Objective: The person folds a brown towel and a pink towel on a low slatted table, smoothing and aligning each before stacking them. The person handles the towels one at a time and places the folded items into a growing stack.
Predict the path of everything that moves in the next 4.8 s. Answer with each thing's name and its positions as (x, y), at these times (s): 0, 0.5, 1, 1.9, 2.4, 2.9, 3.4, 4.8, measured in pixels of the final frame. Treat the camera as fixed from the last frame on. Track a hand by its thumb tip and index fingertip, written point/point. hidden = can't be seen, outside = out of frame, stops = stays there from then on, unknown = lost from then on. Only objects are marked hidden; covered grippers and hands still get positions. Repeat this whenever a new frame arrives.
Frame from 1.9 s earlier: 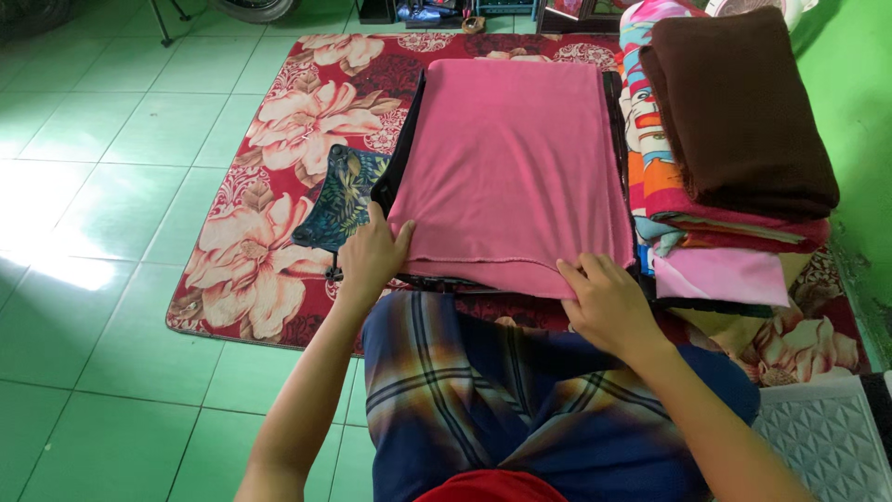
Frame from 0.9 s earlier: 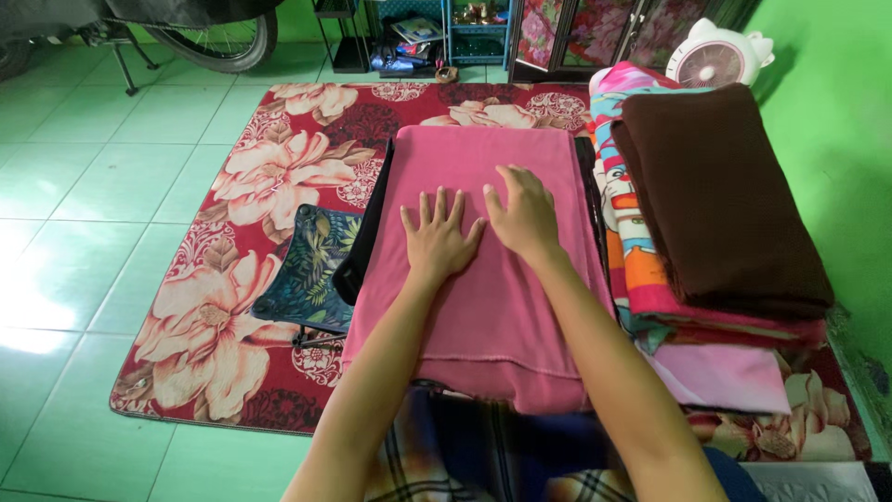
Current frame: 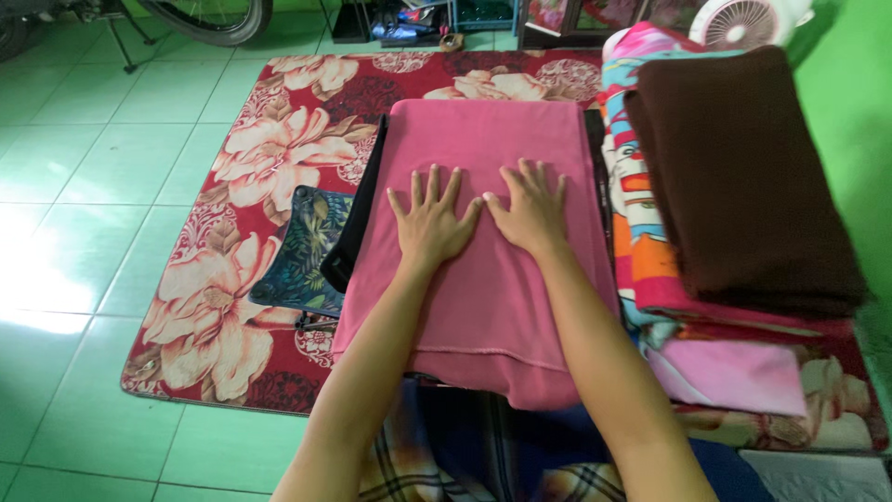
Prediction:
pink towel: (484, 240) (484, 240) (484, 240) (494, 254) (483, 282) (488, 275) (490, 212) (490, 185)
left hand: (480, 203)/(455, 167) (476, 209)/(464, 214) (410, 373)/(419, 312) (363, 371)/(383, 342) (335, 434)/(346, 407) (310, 370)/(324, 348) (337, 129)/(342, 125) (469, 143)/(460, 107)
right hand: (488, 196)/(505, 168) (496, 290)/(502, 258) (545, 395)/(543, 323) (573, 415)/(549, 371) (611, 470)/(578, 424) (659, 394)/(622, 377) (619, 132)/(610, 113) (496, 127)/(517, 102)

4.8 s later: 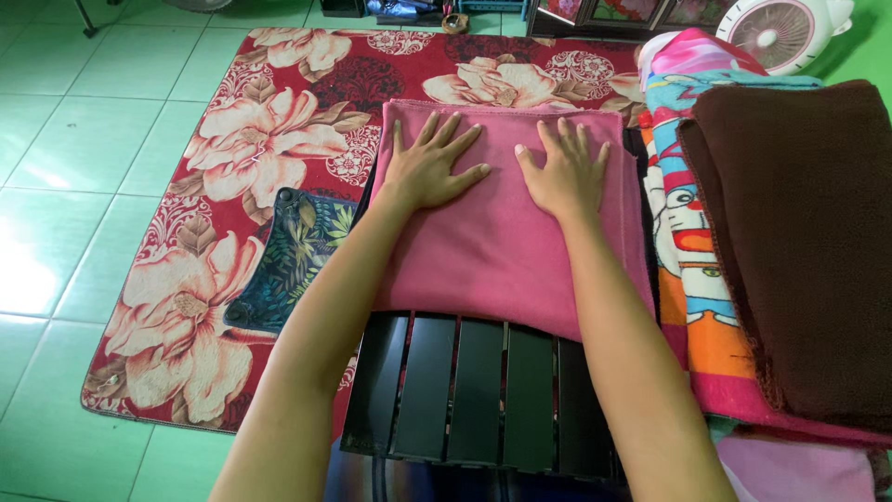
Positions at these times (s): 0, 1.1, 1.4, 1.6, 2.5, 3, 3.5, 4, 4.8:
pink towel: (507, 216) (522, 231) stops
left hand: (488, 172)/(478, 125) (434, 274)/(407, 245) (411, 267)/(376, 242) (404, 264)/(367, 258) (386, 271)/(366, 260) (409, 266)/(373, 261) (415, 267)/(365, 257) (425, 268)/(377, 274) (401, 262)/(357, 223)
right hand: (519, 150)/(544, 120) (542, 283)/(565, 231) (556, 276)/(579, 224) (567, 266)/(598, 221) (586, 272)/(605, 246) (591, 266)/(608, 241) (583, 272)/(607, 241) (583, 275)/(602, 246) (587, 333)/(581, 286)

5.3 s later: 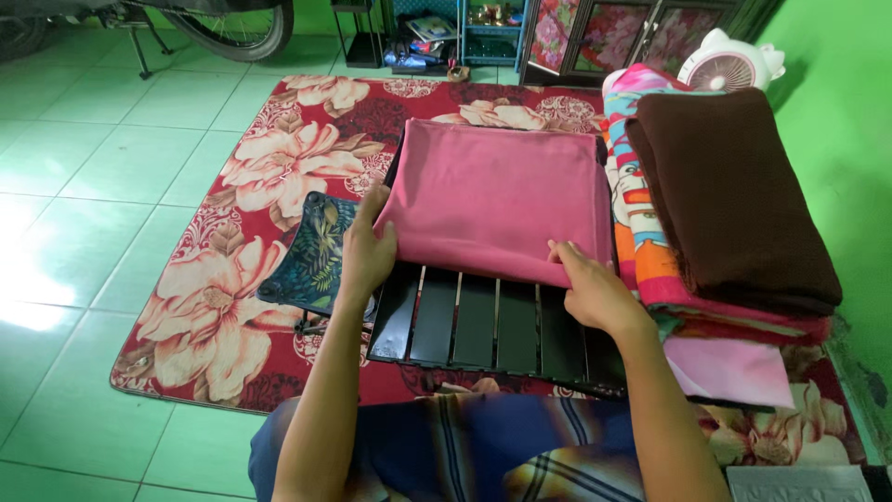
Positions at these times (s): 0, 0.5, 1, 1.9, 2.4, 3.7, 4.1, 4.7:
pink towel: (498, 199) (501, 213) (490, 260) (499, 211) stops
left hand: (388, 228)/(373, 184) (393, 280)/(400, 218) (371, 309)/(368, 282) (383, 163)/(374, 170) (404, 166)/(391, 179) (490, 224)/(479, 185) (468, 214)/(461, 192) (468, 215)/(463, 194)
right hand: (578, 294)/(554, 256) (570, 292)/(567, 254) (585, 344)/(572, 315) (605, 173)/(627, 166) (587, 184)/(604, 184) (514, 216)/(534, 181) (522, 216)/(525, 216) (528, 215)/(530, 213)

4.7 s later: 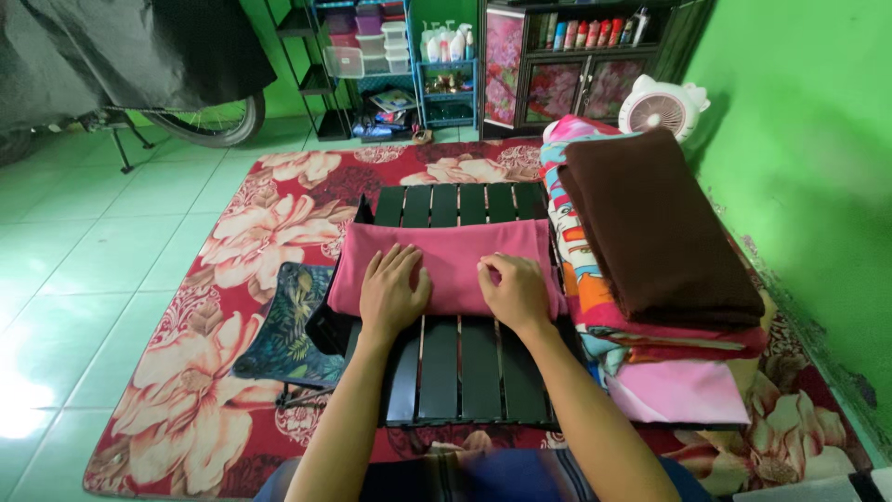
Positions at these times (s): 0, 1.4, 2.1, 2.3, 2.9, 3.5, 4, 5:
left hand: (426, 270)/(419, 250) (422, 271)/(416, 252) (450, 280)/(424, 240) (457, 288)/(426, 239) (409, 285)/(400, 247) (403, 258)/(385, 228) (458, 249)/(444, 226) (455, 322)/(466, 273)
right hand: (481, 264)/(484, 262) (479, 266)/(482, 263) (481, 271)/(480, 262) (477, 274)/(480, 256) (475, 269)/(497, 242) (476, 269)/(498, 240) (473, 267)/(496, 238) (494, 307)/(507, 270)

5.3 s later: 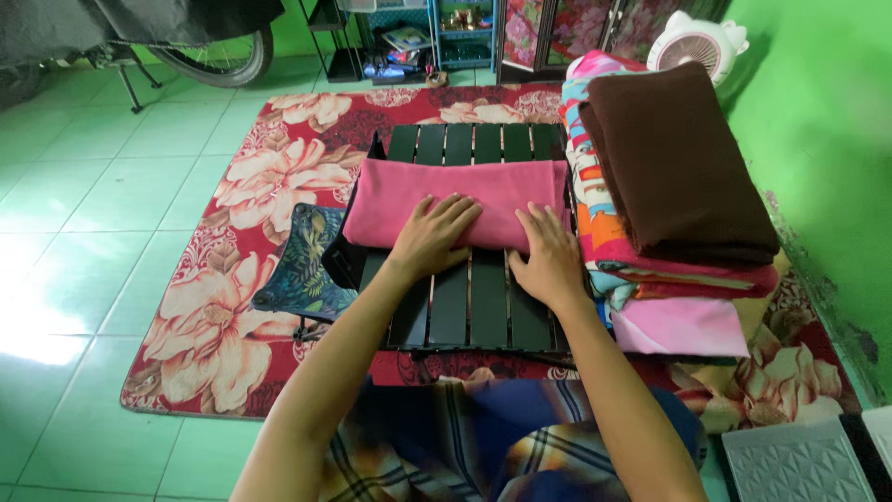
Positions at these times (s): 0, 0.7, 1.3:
pink towel: (459, 205) (467, 162) (446, 232)
left hand: (468, 254)/(478, 203) (447, 161)/(441, 119) (416, 151)/(433, 163)
right hand: (511, 254)/(521, 209) (507, 232)/(526, 219) (480, 193)/(469, 189)

